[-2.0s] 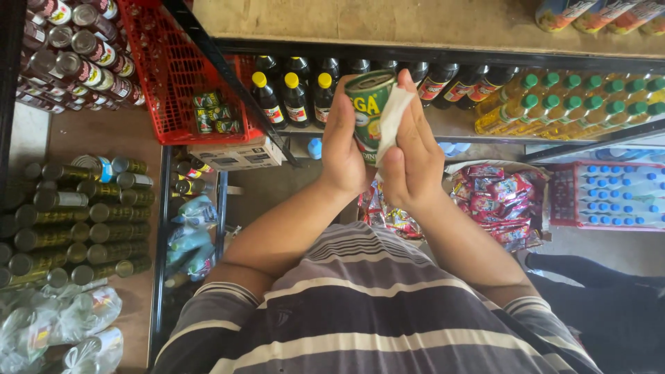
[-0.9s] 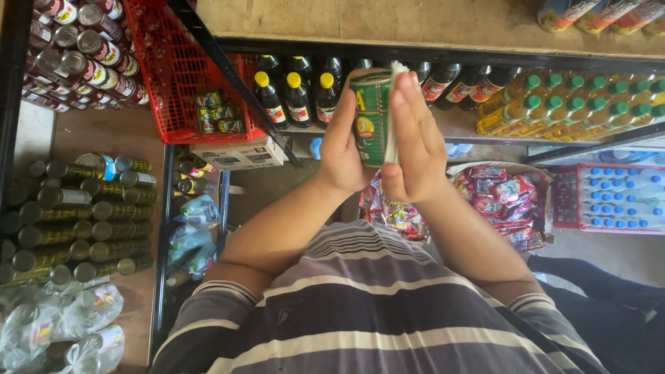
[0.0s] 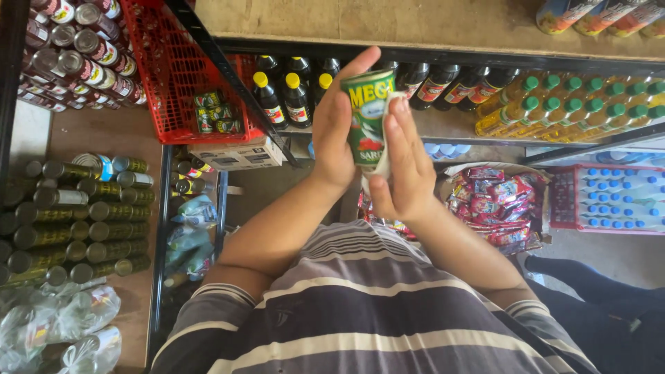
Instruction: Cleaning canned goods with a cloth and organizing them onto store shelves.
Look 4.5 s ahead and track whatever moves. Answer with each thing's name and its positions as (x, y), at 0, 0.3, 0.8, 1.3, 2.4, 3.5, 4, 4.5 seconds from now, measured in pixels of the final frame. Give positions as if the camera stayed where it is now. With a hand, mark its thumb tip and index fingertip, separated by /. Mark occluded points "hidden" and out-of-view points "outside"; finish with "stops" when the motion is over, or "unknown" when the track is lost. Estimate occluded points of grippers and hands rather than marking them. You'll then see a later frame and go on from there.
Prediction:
green Mega sardine can: (370, 116) (372, 114) (365, 95) (384, 106) (375, 112) (222, 135) (171, 154) (176, 149)
white wiping cloth: (386, 140) (389, 117) (375, 182) (414, 124) (400, 125) (291, 186) (273, 202) (268, 206)
left hand: (343, 100)/(371, 59) (359, 93)/(391, 64) (365, 107)/(339, 59) (384, 118)/(367, 76) (363, 105)/(367, 93) (234, 162)/(221, 119) (186, 163)/(179, 148) (195, 171)/(174, 124)
right hand: (376, 169)/(389, 116) (374, 155)/(396, 90) (400, 142)/(400, 99) (414, 173)/(393, 138) (395, 138)/(406, 95) (297, 140)/(289, 130) (280, 146)/(280, 157) (290, 147)/(283, 149)

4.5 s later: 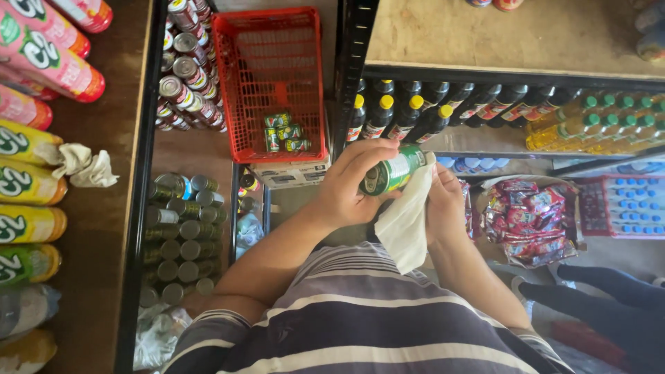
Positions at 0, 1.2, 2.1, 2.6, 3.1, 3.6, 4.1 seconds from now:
green Mega sardine can: (394, 171) (527, 97) (545, 119) (564, 128) (574, 139) stops
white wiping cloth: (406, 221) (579, 107) (584, 102) (610, 112) (600, 131) (610, 123) (602, 122)
left hand: (410, 191)/(398, 149) (533, 110)/(541, 69) (548, 127)/(565, 94) (557, 137)/(579, 110) (605, 154)/(592, 116) (587, 155)/(588, 116) (590, 155)/(598, 116)
right hand: (434, 166)/(420, 168) (595, 109)/(605, 92) (549, 143)/(571, 102) (599, 153)/(594, 114) (605, 179)/(572, 152) (595, 162)/(587, 130) (585, 161)/(579, 139)

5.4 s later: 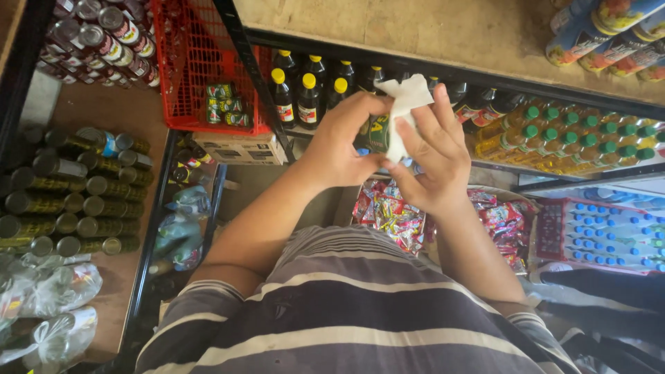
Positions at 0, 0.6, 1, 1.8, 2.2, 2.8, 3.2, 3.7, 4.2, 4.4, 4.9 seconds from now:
green Mega sardine can: (380, 129) (386, 106) (405, 115) (500, 11) outside outside outside outside outside outside hidden
white wiping cloth: (406, 109) (429, 128) (425, 136) outside outside outside outside outside outside outside outside
left hand: (406, 168)/(396, 109) (392, 113)/(398, 63) (408, 122)/(419, 99) outside outside outside (359, 0)/outside outside outside outside outside
right hand: (383, 156)/(395, 122) (455, 122)/(453, 121) (432, 107)/(432, 82) outside (490, 7)/outside outside outside outside outside outside (407, 28)/outside

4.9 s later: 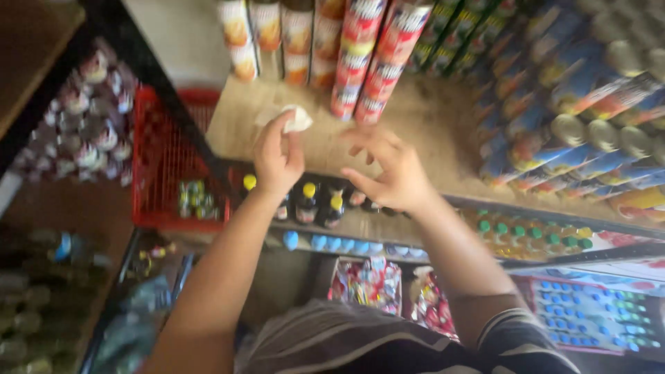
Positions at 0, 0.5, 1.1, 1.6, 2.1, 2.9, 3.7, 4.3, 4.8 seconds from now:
white wiping cloth: (287, 118) (303, 230) (373, 287) (366, 358) (332, 303) (350, 289) (397, 351) (410, 352) (408, 351)
green Mega sardine can: (184, 204) (184, 204) (184, 204) (189, 216) (180, 210) (344, 278) (382, 331) (381, 335) (379, 339)
left hand: (296, 133)/(300, 118) (288, 229)/(284, 214) (173, 208)/(167, 204) (193, 218)/(177, 210) (183, 204)/(174, 204) (353, 265)/(360, 261) (394, 336)/(403, 314) (385, 357)/(390, 322) (384, 361)/(388, 323)
right hand: (345, 169)/(348, 138) (311, 235)/(313, 228) (369, 287)/(378, 289) (368, 373)/(378, 367) (335, 315)/(342, 310) (341, 302)/(348, 310) outside/(395, 340) outside/(410, 332) outside/(405, 336)

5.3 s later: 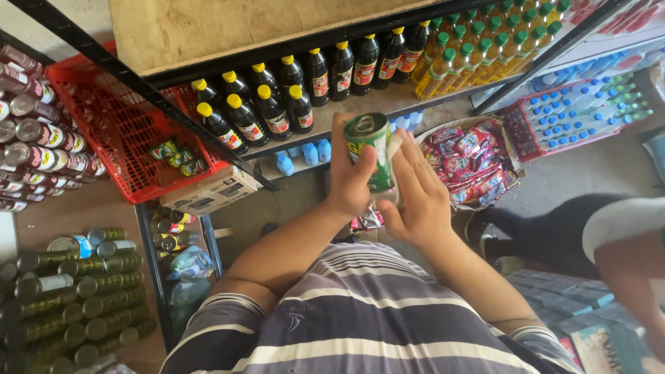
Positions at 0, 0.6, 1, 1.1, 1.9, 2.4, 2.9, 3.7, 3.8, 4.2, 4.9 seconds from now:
white wiping cloth: (393, 151) (389, 150) (389, 140) (382, 140) (333, 106) (356, 123) (387, 149) (407, 175) (392, 178) (421, 197) (467, 213)
green Mega sardine can: (370, 152) (375, 143) (366, 140) (366, 141) (317, 117) (344, 123) (385, 143) (390, 174) (384, 176) (397, 185) (446, 189)
left hand: (372, 149)/(367, 124) (369, 135)/(372, 115) (354, 127)/(365, 109) (350, 128)/(368, 112) (314, 113)/(314, 87) (337, 117)/(353, 91) (365, 136)/(401, 123) (372, 158)/(413, 154) (370, 156)/(412, 157) (385, 169)/(418, 173) (439, 181)/(459, 184)
right hand: (375, 207)/(390, 141) (369, 205)/(385, 139) (371, 196)/(383, 136) (358, 203)/(368, 143) (323, 150)/(330, 103) (328, 155)/(362, 116) (360, 172)/(393, 141) (362, 214)/(377, 179) (369, 212)/(389, 173) (365, 224)/(383, 188) (415, 234)/(433, 204)

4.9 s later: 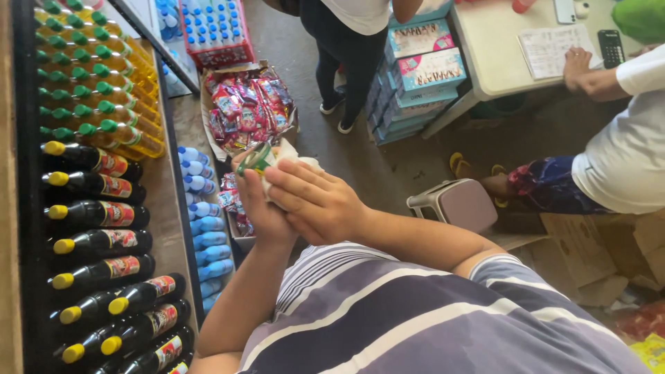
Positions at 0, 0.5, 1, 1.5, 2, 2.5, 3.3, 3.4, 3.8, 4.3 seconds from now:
white wiping cloth: (286, 161) (279, 162) (279, 162) (254, 163) (201, 206) (175, 219) (121, 260) (114, 249) (173, 259) (184, 227)
green Mega sardine can: (260, 168) (247, 174) (247, 170) (221, 172) (179, 213) (161, 231) (120, 261) (124, 264) (97, 296) (114, 268)
left hand: (247, 174)/(260, 154) (227, 192)/(237, 148) (221, 187)/(229, 144) (204, 185)/(200, 143) (175, 217)/(160, 199) (137, 250)/(128, 220) (99, 287)/(97, 236) (121, 268)/(96, 235) (123, 290)/(45, 305) (154, 259)/(92, 256)
right hand: (289, 217)/(267, 188) (282, 211)/(258, 178) (278, 207)/(258, 170) (262, 207)/(240, 171) (219, 243)/(188, 211) (205, 246)/(166, 223) (167, 271)/(124, 261) (157, 266)/(102, 252) (159, 241)/(120, 250) (172, 214)/(142, 210)

